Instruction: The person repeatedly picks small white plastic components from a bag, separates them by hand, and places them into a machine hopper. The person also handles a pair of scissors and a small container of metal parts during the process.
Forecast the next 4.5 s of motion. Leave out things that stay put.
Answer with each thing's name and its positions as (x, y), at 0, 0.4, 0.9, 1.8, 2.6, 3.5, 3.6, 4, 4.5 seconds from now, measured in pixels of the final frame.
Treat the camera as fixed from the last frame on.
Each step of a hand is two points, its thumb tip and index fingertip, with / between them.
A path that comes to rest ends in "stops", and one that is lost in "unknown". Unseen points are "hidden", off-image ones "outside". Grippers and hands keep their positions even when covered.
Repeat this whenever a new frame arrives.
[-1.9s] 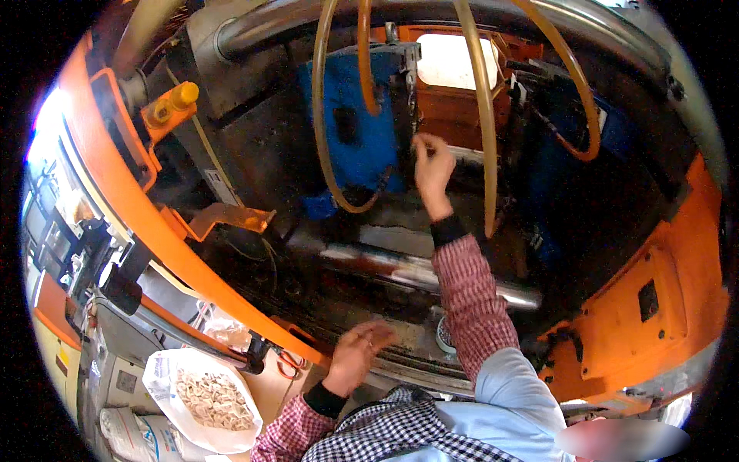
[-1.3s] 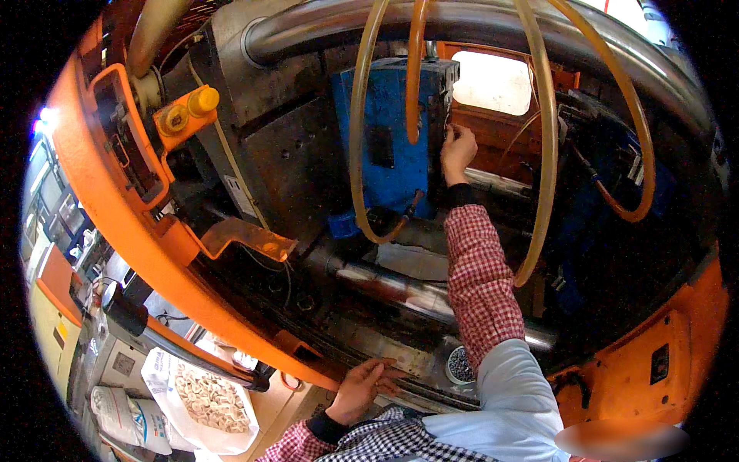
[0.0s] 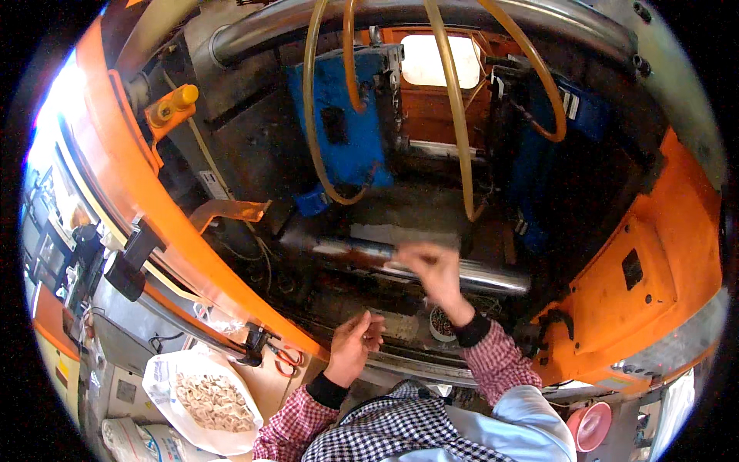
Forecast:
orange sliding machine safety door: (127, 208) (127, 208) (127, 208) (127, 208) (156, 144) (389, 263) (386, 266) (326, 249) (326, 249)
left hand: (366, 313)/(380, 320) (363, 331)/(375, 338) (368, 339)/(375, 345) (367, 358)/(363, 348) (301, 363)/(306, 360) (586, 420)/(601, 390) (597, 421)/(613, 381) (302, 411)/(295, 400) outside
right hand: (405, 249)/(406, 243) (411, 131)/(414, 131) (405, 94)/(408, 91) (404, 94)/(413, 72) (389, 394)/(391, 386) (398, 410)/(399, 404) (390, 409)/(390, 404) (301, 418)/(297, 414) (238, 399)/(244, 393)

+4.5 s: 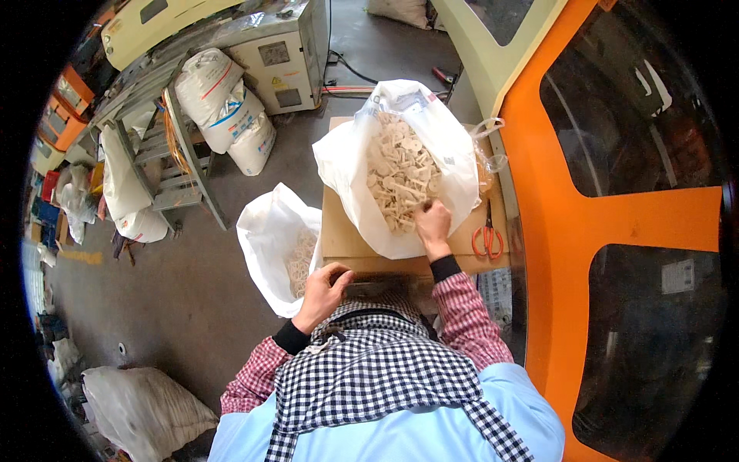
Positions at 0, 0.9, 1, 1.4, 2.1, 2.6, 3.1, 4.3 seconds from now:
white plastic runner with molded discs: hidden (381, 220) (384, 220) (393, 223) (388, 211) (407, 227) (407, 218) (366, 209)
left hand: (350, 273)/(351, 274) (383, 231)/(388, 232) (383, 229)/(390, 230) (390, 236)/(393, 227) (387, 224)/(390, 229) (387, 239)/(398, 219) (389, 238)/(392, 230) (374, 220)/(375, 227)
right hand: (417, 203)/(426, 206) (409, 248)/(403, 240) (408, 251)/(405, 235) (419, 233)/(419, 239) (407, 228)/(408, 218) (404, 216)/(401, 221) (417, 195)/(406, 189) (403, 207)/(403, 199)

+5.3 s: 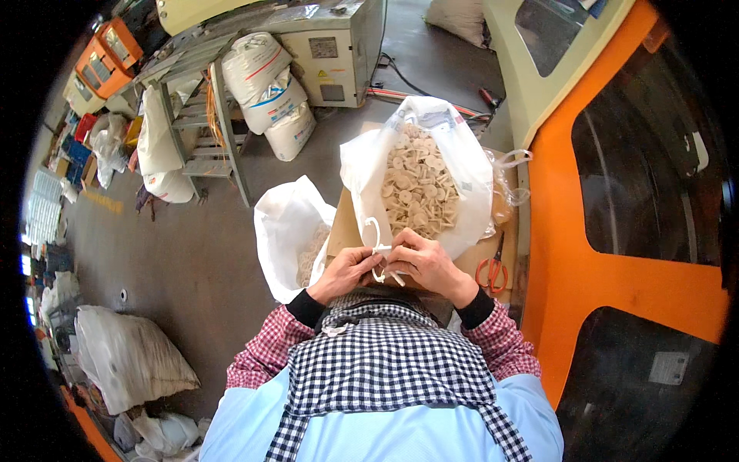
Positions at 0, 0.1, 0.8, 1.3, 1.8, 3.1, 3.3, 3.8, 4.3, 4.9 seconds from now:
white plastic runner with molded discs: (380, 249) (366, 242) (282, 248) hidden hidden hidden hidden hidden hidden hidden
white woven sack of plastic runners: (293, 237) (293, 237) (293, 237) (293, 237) (293, 237) (287, 221) (285, 218) (288, 219) (287, 213) (276, 208)
left hand: (379, 253)/(386, 261) (370, 256)/(375, 251) (281, 267)/(278, 261) (341, 253)/(346, 241) (460, 370)/(483, 369) (272, 279)/(271, 264) (269, 274)/(269, 266) (267, 282)/(268, 274) (263, 277)/(263, 272) (257, 271)/(253, 262)
right hand: (394, 262)/(390, 254) (387, 260)/(386, 253) (431, 214)/(435, 212) (429, 280)/(433, 275) (433, 360)/(434, 356) (327, 276)/(329, 271) (307, 303)/(302, 294) (333, 238)/(334, 232) (327, 240)/(333, 229) (336, 268)/(342, 262)

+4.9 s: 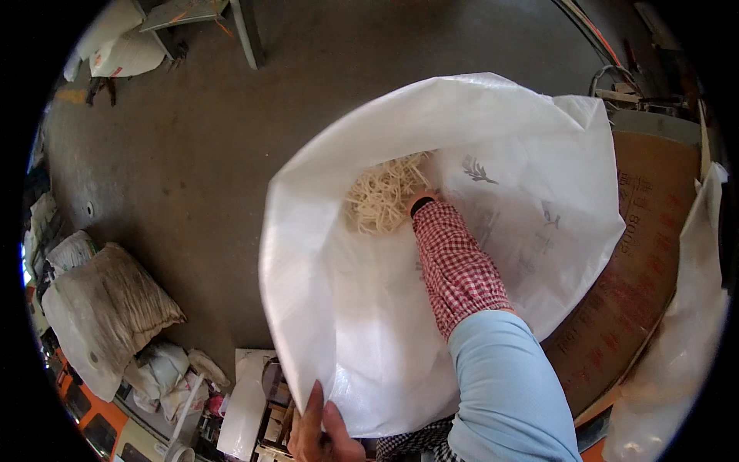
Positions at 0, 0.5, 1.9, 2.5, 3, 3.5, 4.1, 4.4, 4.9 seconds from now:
white plastic runner with molded discs: hidden hidden hidden hidden hidden (641, 456) outside outside hidden
white woven sack of plastic runners: (427, 243) (550, 304) stops
left hand: (326, 402)/(308, 382) (384, 397)/(359, 374) outside outside unknown
right hand: (410, 208)/(418, 196) (395, 204)/(402, 199) outside outside outside (633, 460)/(636, 455) outside outside outside

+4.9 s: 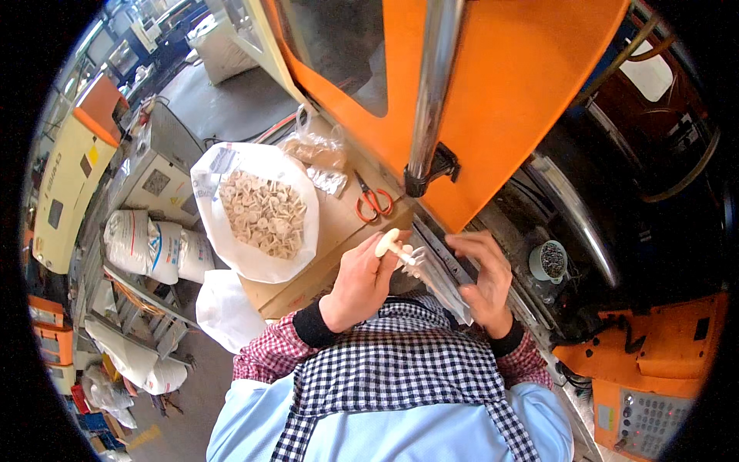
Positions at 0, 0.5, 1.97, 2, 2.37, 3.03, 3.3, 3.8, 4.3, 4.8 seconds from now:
white plastic runner with molded discs: (403, 255) (373, 291) hidden hidden hidden hidden hidden hidden hidden hidden
left hand: (396, 251)/(404, 231) (382, 276)/(385, 261) (534, 252)/(532, 262) (541, 247)/(541, 260) (538, 240)/(542, 249) (529, 243)/(534, 246) (536, 243)/(539, 250) (539, 243)/(543, 250) (532, 248)/(539, 247) (522, 235)/(527, 235)
right hand: (447, 288)/(454, 244) (390, 276)/(386, 245) (549, 263)/(551, 258) (549, 263)/(551, 258) (549, 261)/(550, 255) (545, 262)/(547, 257) (545, 260)/(548, 255) (550, 261)/(550, 256) (551, 263)/(553, 258) (589, 138)/(588, 136)

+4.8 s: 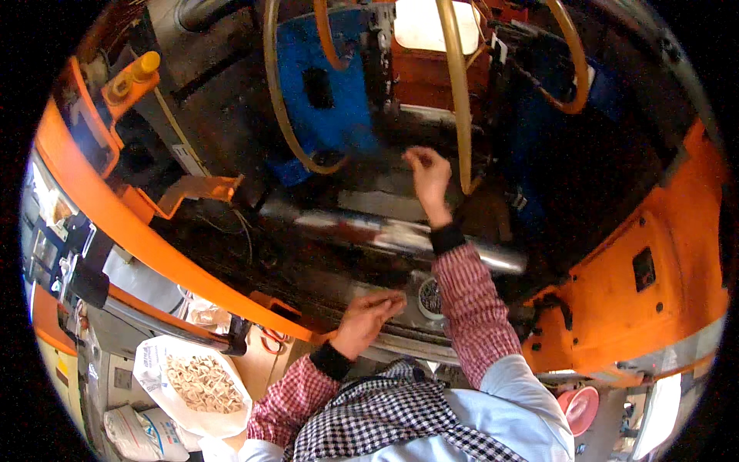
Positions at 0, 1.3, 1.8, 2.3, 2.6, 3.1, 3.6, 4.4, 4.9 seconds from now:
left hand: (390, 302)/(398, 296) (365, 282)/(372, 291) (358, 259)/(375, 266) (364, 300)/(377, 300) (362, 294)/(376, 294) (361, 277)/(372, 278) (358, 258)/(371, 270) (348, 259)/(368, 263) (353, 284)/(370, 287)
right hand: (411, 157)/(411, 155) (390, 139)/(391, 123) (380, 259)/(378, 251) (394, 92)/(398, 92) (389, 88)/(394, 87) (397, 112)/(399, 104) (375, 268)/(373, 259) (377, 189)/(377, 184) (394, 64)/(399, 65)

